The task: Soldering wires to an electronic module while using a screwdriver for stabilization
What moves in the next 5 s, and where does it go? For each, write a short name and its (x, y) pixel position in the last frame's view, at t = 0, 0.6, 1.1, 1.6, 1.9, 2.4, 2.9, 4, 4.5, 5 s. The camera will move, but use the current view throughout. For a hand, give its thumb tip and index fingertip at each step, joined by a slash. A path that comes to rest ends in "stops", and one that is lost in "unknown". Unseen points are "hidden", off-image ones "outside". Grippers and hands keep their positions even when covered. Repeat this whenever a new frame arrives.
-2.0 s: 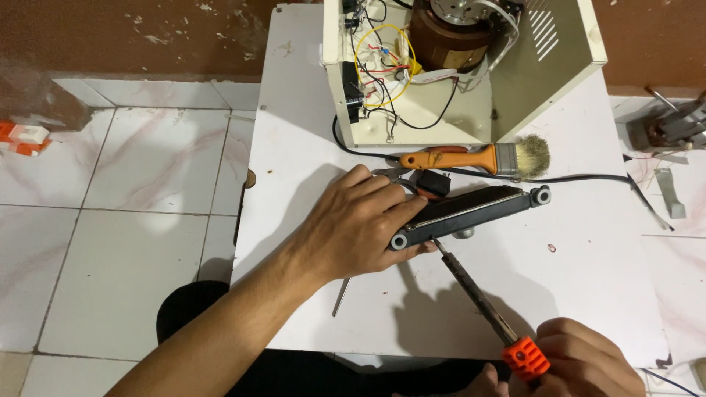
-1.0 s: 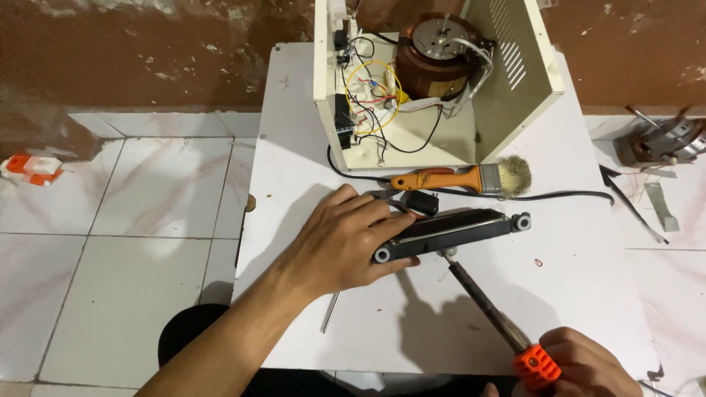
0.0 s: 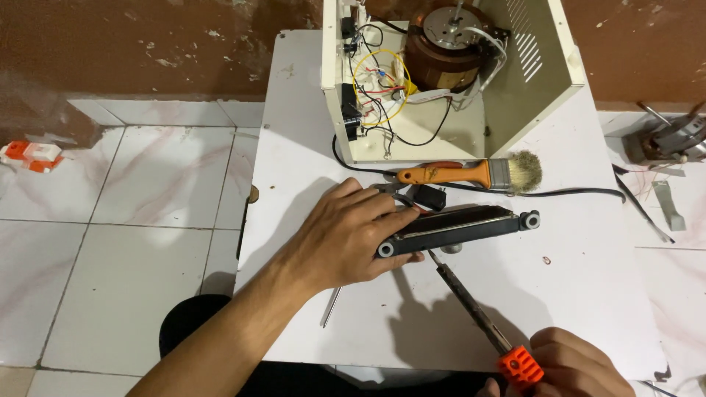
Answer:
soldering iron with orange collar: (521, 367) (522, 370) (524, 368) (521, 370) (519, 369) (522, 368) (531, 370) (541, 364) (538, 365) (533, 369)
right hand: (477, 385)/(514, 387) (486, 385)/(517, 386) (488, 382)/(528, 391) (490, 381)/(529, 392) (483, 374)/(524, 392) (486, 372)/(527, 396) (509, 380)/outside outside/(533, 389) (514, 389)/outside (513, 382)/outside

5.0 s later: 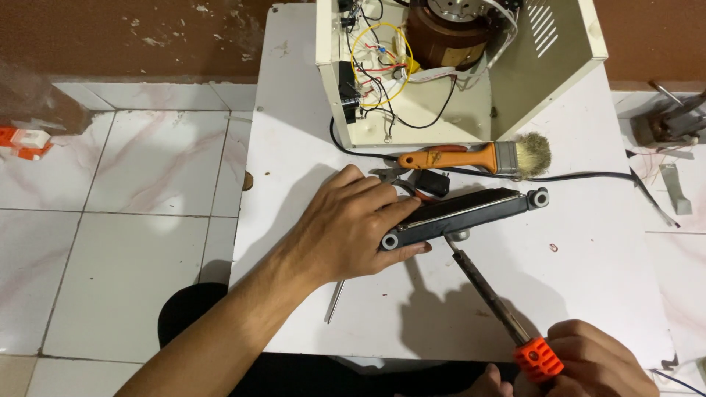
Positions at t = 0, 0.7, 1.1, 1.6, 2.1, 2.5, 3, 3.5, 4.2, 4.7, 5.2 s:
soldering iron with orange collar: (537, 360) (541, 357) (542, 354) (538, 360) (537, 358) (532, 361) (536, 358) (573, 357) (521, 310) (519, 305) (506, 319)
flat black electronic module: (463, 216) (464, 216) (464, 215) (463, 216) (465, 216) (464, 216) (463, 215) (455, 223) (443, 223) (438, 227) (434, 222)
left hand: (429, 247)/(417, 202) (430, 247)/(417, 202) (431, 246)/(418, 199) (427, 246)/(417, 201) (429, 246)/(417, 201) (428, 246)/(416, 201) (427, 246)/(417, 200) (410, 240)/(418, 195) (400, 239)/(419, 203) (390, 236)/(422, 202) (394, 235)/(411, 202)
right hand: (516, 373)/(545, 392) (519, 372)/(539, 384) (518, 365)/(543, 386) (516, 380)/(541, 391) (513, 367)/(538, 388) (516, 378)/(543, 390) (512, 366)/(541, 393) (561, 389)/(564, 375) (516, 340)/(537, 331) (514, 340)/(516, 331) (514, 362)/(516, 355)

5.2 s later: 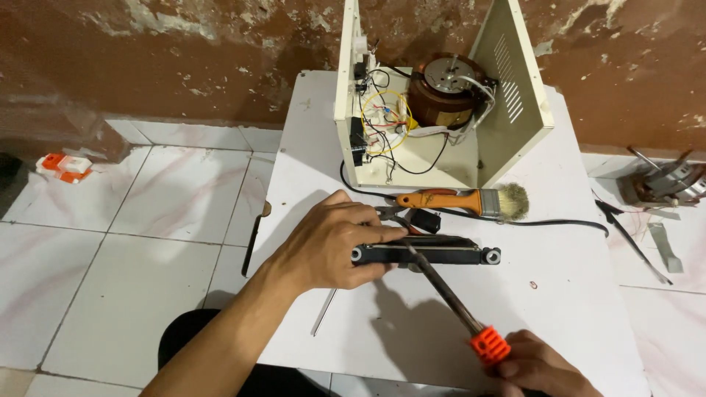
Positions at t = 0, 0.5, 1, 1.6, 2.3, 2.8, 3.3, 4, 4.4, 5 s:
soldering iron with orange collar: (490, 345) (499, 365) (502, 375) (502, 372) (504, 372) (506, 371) (505, 373) (508, 373) (510, 375) (514, 376)
right hand: (496, 388)/(498, 380) (510, 395)/(506, 383) (511, 396)/(501, 388) outside/(502, 385) outside/(508, 381) outside/(511, 376) outside/(499, 391) outside/(507, 389) outside/(511, 387) outside

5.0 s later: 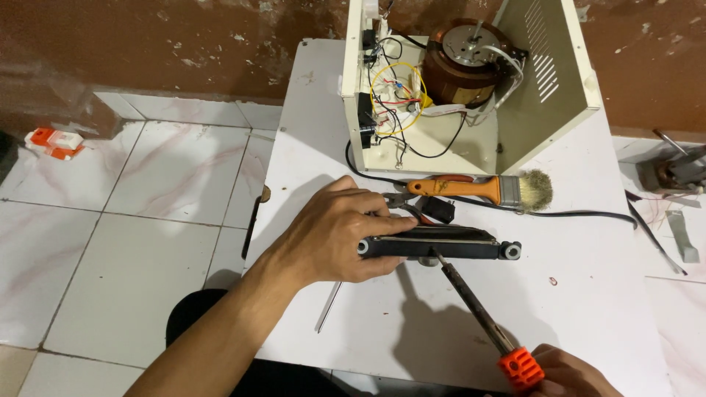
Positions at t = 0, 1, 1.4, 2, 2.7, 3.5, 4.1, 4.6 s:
right hand: outside/(510, 390) outside/(522, 376) outside/(519, 382) outside/(515, 390) outside/(516, 377) outside/(512, 379) outside/(513, 375) outside/(504, 388)

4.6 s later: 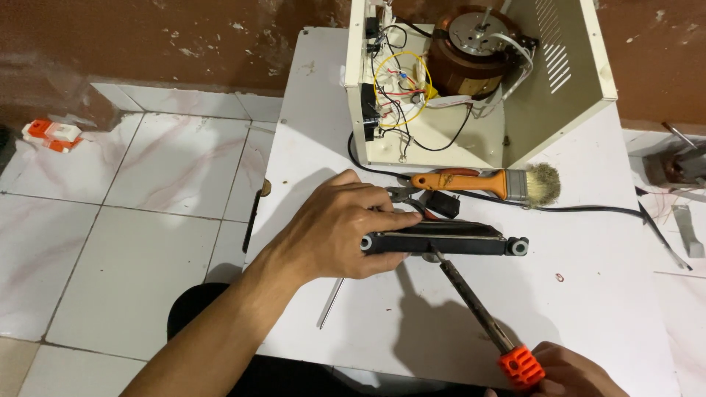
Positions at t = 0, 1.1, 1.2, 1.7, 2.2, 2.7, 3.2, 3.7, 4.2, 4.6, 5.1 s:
right hand: outside/(506, 382) outside/(510, 376) outside/(507, 381) outside/(497, 392) outside/(506, 393) outside/(502, 391) outside/(510, 382) outside/(519, 380) outside/(518, 381) outside outside/(521, 379)

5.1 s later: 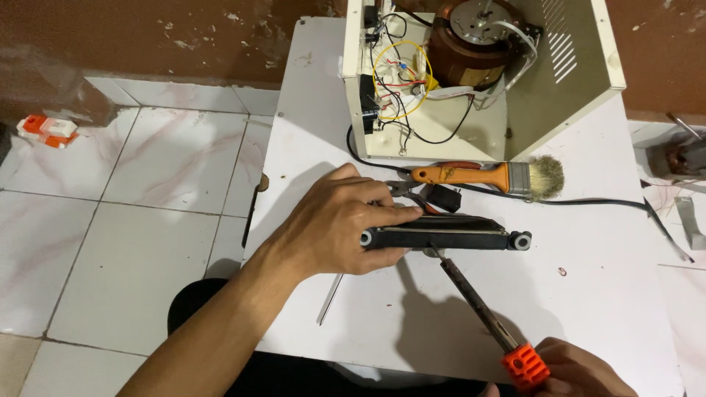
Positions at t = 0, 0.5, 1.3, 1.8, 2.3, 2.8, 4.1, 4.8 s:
soldering iron with orange collar: (526, 366) (529, 369) (527, 367) (531, 365) (528, 365) (529, 367) (542, 373) (547, 371)
right hand: outside/(523, 374) outside/(520, 393) outside/(525, 375) outside/(525, 374) outside/(525, 371) outside/(525, 374) outside outside

